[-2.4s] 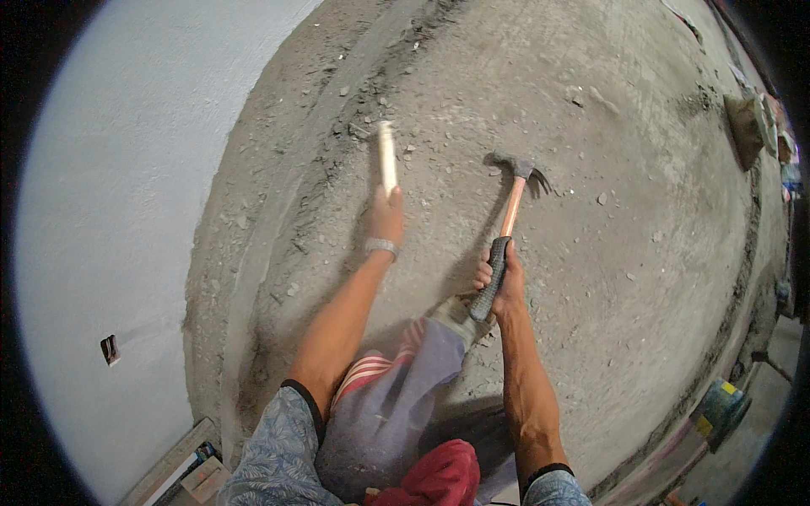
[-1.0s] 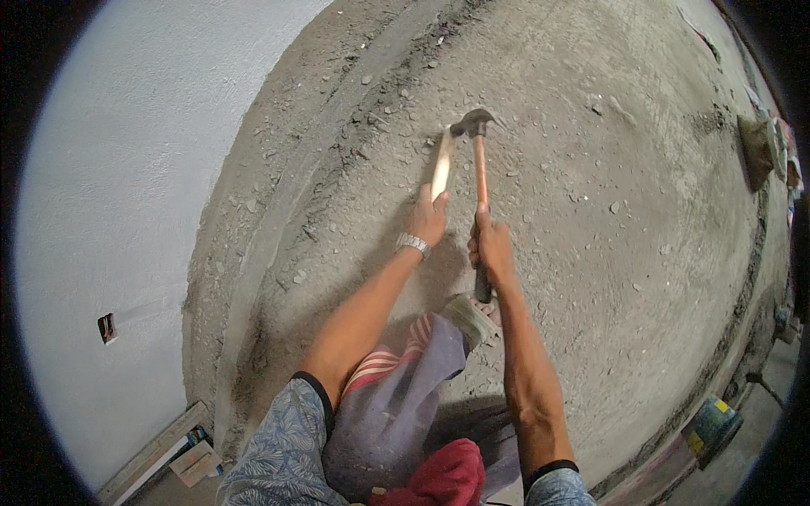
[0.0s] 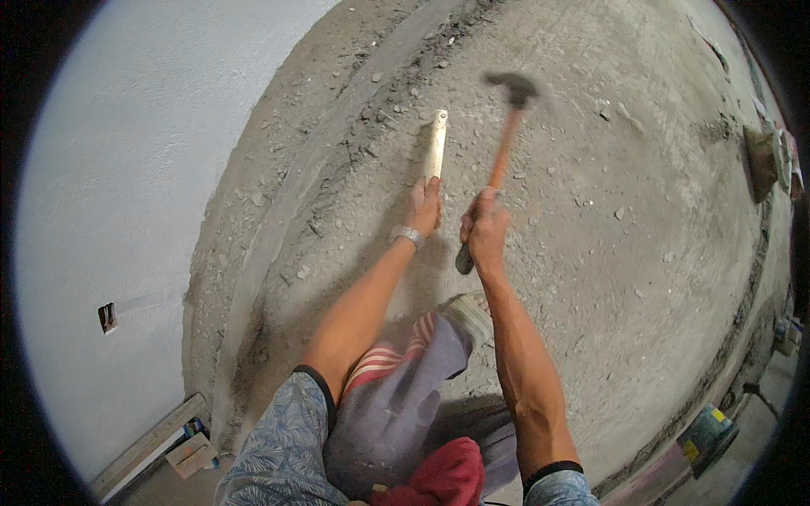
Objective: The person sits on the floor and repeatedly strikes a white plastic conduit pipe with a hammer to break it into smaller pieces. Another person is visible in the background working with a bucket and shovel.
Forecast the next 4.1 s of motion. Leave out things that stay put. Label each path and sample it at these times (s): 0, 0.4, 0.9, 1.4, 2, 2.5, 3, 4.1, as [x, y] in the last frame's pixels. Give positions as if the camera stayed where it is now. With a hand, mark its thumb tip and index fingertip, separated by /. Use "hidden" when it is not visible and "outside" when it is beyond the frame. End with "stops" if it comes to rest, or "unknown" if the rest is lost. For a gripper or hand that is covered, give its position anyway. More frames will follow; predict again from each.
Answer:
white plastic pipe with nail: [435, 152] [453, 150] [439, 155] [446, 155] [445, 174] [465, 165] [467, 167] [446, 172]
claw hammer with orange and black handle: [501, 158] [538, 153] [506, 159] [504, 165] [490, 193] [505, 189] [505, 196] [526, 225]
left hand: [436, 177]/[438, 190] [448, 180]/[450, 192] [435, 181]/[439, 194] [444, 178]/[452, 189] [444, 195]/[447, 208] [459, 183]/[465, 196] [463, 184]/[463, 195] [442, 200]/[438, 208]
right hand: [488, 186]/[472, 212] [535, 181]/[508, 208] [508, 179]/[492, 210] [506, 181]/[495, 212] [500, 209]/[485, 239] [505, 203]/[493, 232] [505, 209]/[490, 235] [533, 237]/[509, 256]

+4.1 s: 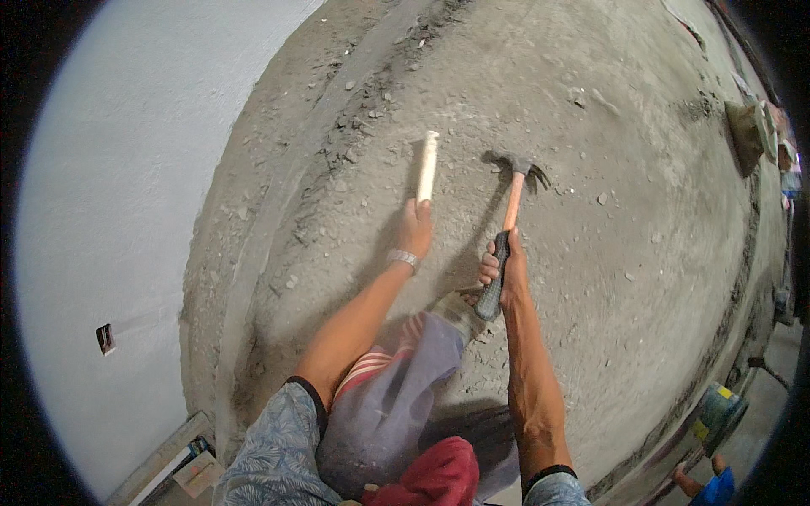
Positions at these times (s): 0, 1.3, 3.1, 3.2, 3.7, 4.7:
white plastic pipe with nail: [428, 171] [425, 160] [450, 169] [469, 165] [479, 153] [481, 147]
claw hammer with orange and black handle: [510, 218] [488, 159] [517, 233] [531, 221] [521, 185] [524, 176]
left hand: [426, 199]/[423, 208] [420, 185]/[431, 195] [455, 196]/[443, 189] [464, 195]/[453, 189] [478, 174]/[467, 174] [481, 168]/[474, 173]
right hand: [518, 229]/[495, 249] [463, 197]/[475, 195] [491, 261]/[497, 268] [505, 253]/[512, 259] [511, 215]/[517, 219] [516, 209]/[523, 211]

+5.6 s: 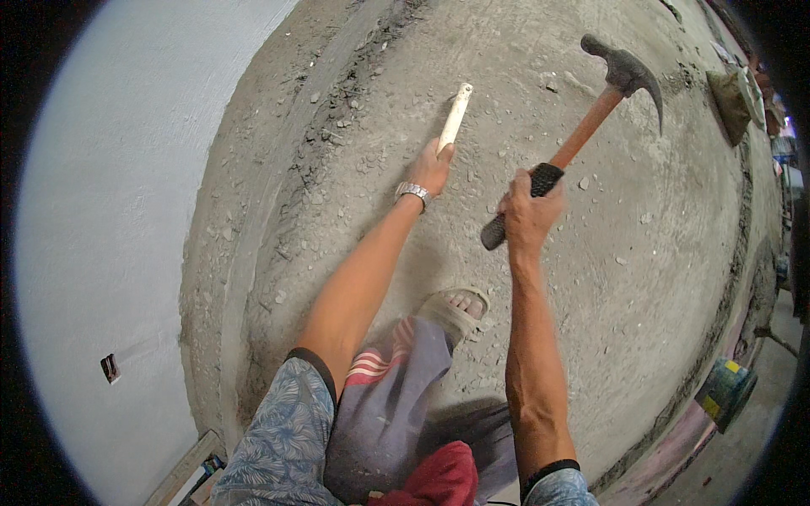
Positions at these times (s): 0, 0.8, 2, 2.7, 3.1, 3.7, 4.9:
white plastic pipe with nail: [453, 123] [434, 129] [422, 127] [414, 117] [475, 133] [469, 131] [477, 126]
claw hammer with orange and black handle: [572, 144] [488, 159] [474, 147] [487, 128] [605, 122] [533, 163] [563, 147]
left hand: [451, 146]/[445, 150] [438, 151]/[427, 153] [427, 148]/[420, 152] [421, 142]/[418, 150] [468, 157]/[461, 164] [465, 154]/[455, 161] [472, 148]/[464, 156]
right hand: [513, 177]/[520, 182] [479, 195]/[485, 199] [467, 181]/[476, 185] [471, 165]/[479, 173] [546, 155]/[553, 166] [509, 196]/[514, 203] [527, 176]/[532, 186]

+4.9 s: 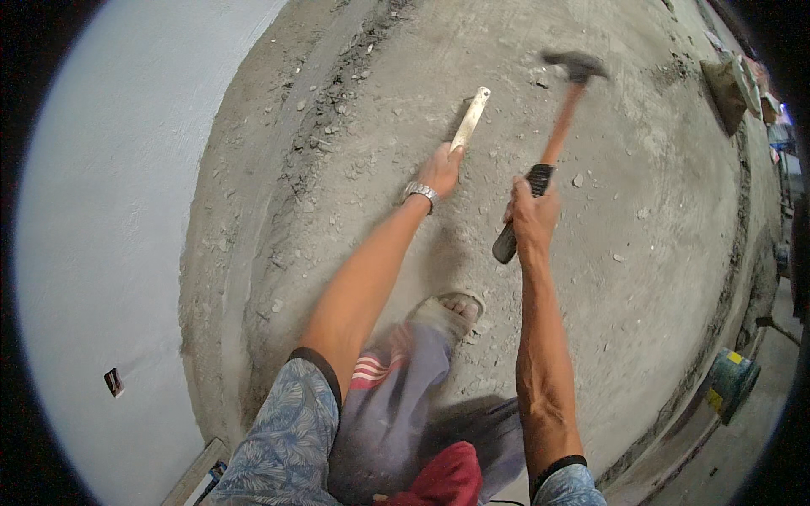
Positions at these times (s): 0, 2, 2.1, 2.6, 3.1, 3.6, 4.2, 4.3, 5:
white plastic pipe with nail: [467, 125] [491, 157] [477, 141] [464, 138] [482, 134] [475, 135] [478, 145] [479, 144] [462, 136]
claw hammer with orange and black handle: [554, 144] [537, 229] [545, 221] [507, 180] [534, 168] [517, 173] [602, 176] [575, 175] [509, 183]
left hand: [462, 148]/[455, 155] [483, 189]/[469, 183] [476, 173]/[463, 170] [465, 165]/[450, 164] [477, 159]/[464, 158] [469, 161]/[455, 162] [474, 175]/[461, 175] [474, 174]/[461, 173] [465, 165]/[452, 166]
right hand: [518, 176]/[524, 186] [549, 235]/[519, 241] [558, 224]/[529, 238] [521, 184]/[500, 205] [539, 177]/[512, 193] [521, 175]/[501, 196] [581, 191]/[542, 197] [555, 189]/[525, 200] [518, 185]/[500, 211]

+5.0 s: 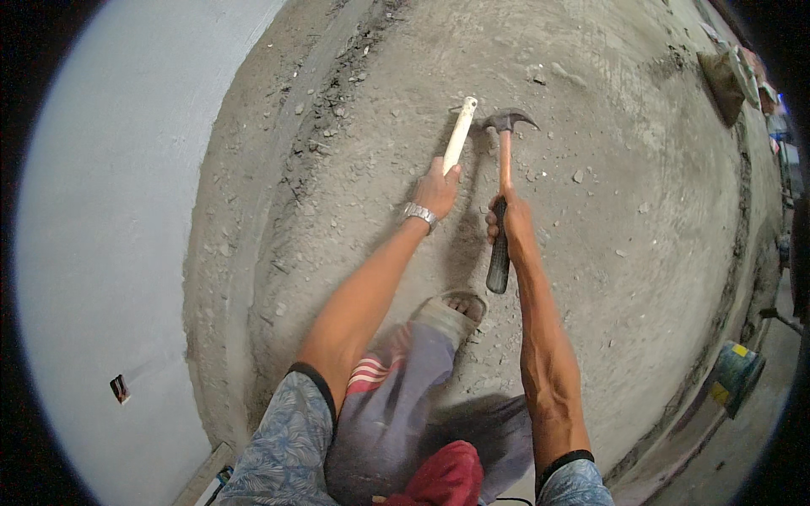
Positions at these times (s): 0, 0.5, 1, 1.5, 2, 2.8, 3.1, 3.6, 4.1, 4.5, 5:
white plastic pipe with nail: [457, 138] [476, 149] [468, 155] [465, 147] [466, 157] [474, 159] [452, 149] [474, 162] [474, 169] [468, 171] [461, 172]
claw hammer with orange and black handle: [505, 183] [537, 176] [513, 185] [514, 180] [506, 189] [578, 195] [499, 200] [519, 195] [581, 198] [564, 207] [553, 203]
left hand: [460, 167]/[448, 167] [472, 177]/[460, 177] [462, 183]/[449, 184] [461, 176]/[451, 179] [463, 185]/[453, 187] [471, 190]/[460, 191] [457, 180]/[445, 183] [464, 192]/[451, 192] [469, 201]/[459, 201] [463, 202]/[452, 205] [459, 204]/[448, 207]
right hand: [514, 185]/[497, 211] [528, 191]/[503, 212] [522, 193]/[501, 212] [516, 189]/[496, 209] [518, 196]/[497, 217] [569, 212]/[534, 221] [509, 208]/[497, 233] [527, 206]/[505, 224] [559, 218]/[527, 227] [557, 221]/[528, 235] [546, 220]/[517, 238]

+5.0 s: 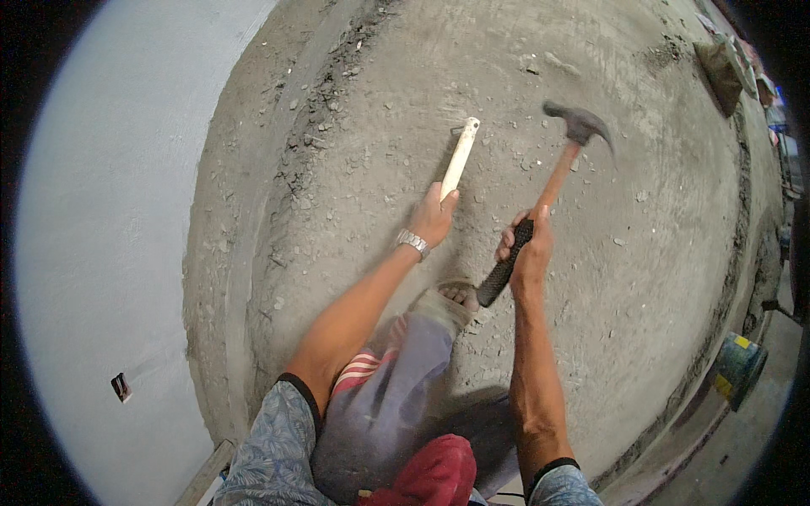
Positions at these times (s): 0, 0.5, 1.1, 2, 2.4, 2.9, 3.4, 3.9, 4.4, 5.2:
white plastic pipe with nail: [458, 161] [452, 157] [469, 155] [434, 150] [486, 159] [486, 131] [488, 119] [489, 124] [481, 129] [492, 156]
claw hammer with orange and black handle: [551, 190] [548, 176] [570, 186] [503, 202] [516, 236] [547, 218] [536, 157] [538, 163] [528, 170] [520, 220]
left hand: [457, 193]/[446, 196] [446, 192]/[438, 199] [464, 187]/[456, 193] [436, 184]/[429, 187] [470, 187]/[458, 178] [476, 168]/[463, 155] [476, 153]/[461, 140] [481, 158]/[466, 147] [473, 164]/[458, 149] [480, 194]/[467, 176]
right hand: [543, 207]/[515, 226] [539, 195]/[509, 216] [550, 204]/[517, 218] [510, 205]/[492, 223] [499, 260]/[498, 264] [522, 242]/[529, 247] [518, 177]/[530, 177] [526, 188]/[534, 190] [518, 199]/[527, 196] [507, 243]/[507, 246]

